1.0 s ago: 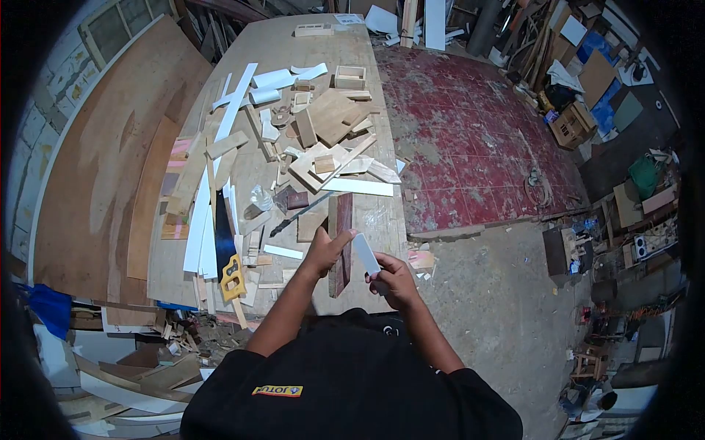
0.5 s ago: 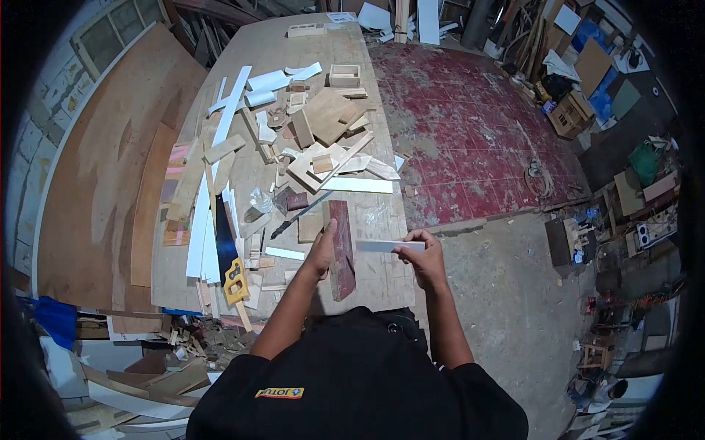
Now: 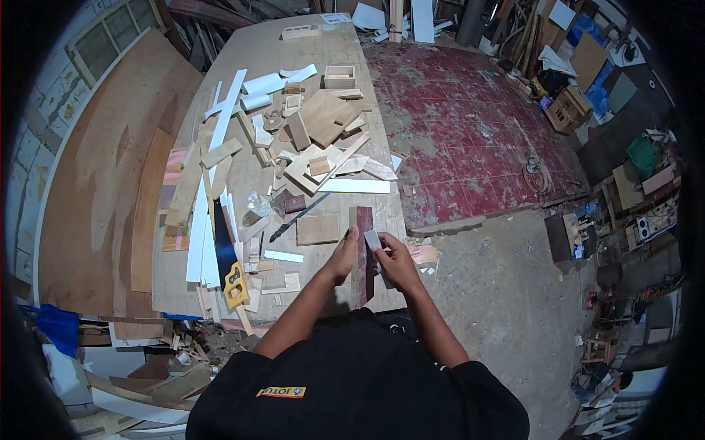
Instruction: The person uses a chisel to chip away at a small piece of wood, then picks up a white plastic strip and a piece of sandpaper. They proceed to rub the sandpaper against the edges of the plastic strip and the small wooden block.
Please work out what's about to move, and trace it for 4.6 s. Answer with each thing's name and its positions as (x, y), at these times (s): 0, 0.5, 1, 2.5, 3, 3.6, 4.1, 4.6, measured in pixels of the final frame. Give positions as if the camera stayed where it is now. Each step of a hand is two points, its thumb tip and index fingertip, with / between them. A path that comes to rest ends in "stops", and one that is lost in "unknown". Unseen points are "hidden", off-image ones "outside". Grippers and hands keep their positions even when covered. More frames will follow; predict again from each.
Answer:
dark red sandpaper: (365, 255) (363, 275) (364, 281) (372, 268) stops
short white plastic strip: (374, 245) (376, 270) (378, 282) hidden hidden hidden (368, 251) (368, 251)
left hand: (352, 226)/(370, 230) (350, 253)/(354, 255) (353, 306)/(352, 269) (359, 277)/(359, 251) stops
right hand: (374, 248)/(372, 237) (380, 274)/(378, 263) (378, 286)/(382, 277) (376, 277)/(376, 270) (371, 268)/(372, 257) (371, 262)/(372, 257) (370, 254)/(369, 246) (374, 264)/(377, 263)

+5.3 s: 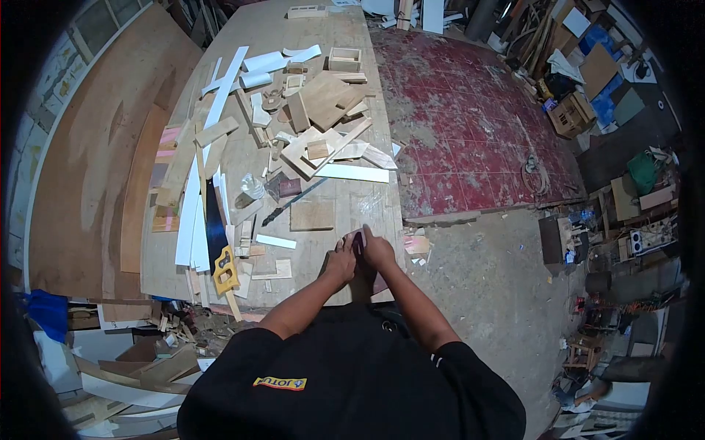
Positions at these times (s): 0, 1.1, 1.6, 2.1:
right hand: (366, 243)/(368, 229) (374, 272)/(378, 267) (370, 260)/(373, 256) (369, 256)/(371, 249)

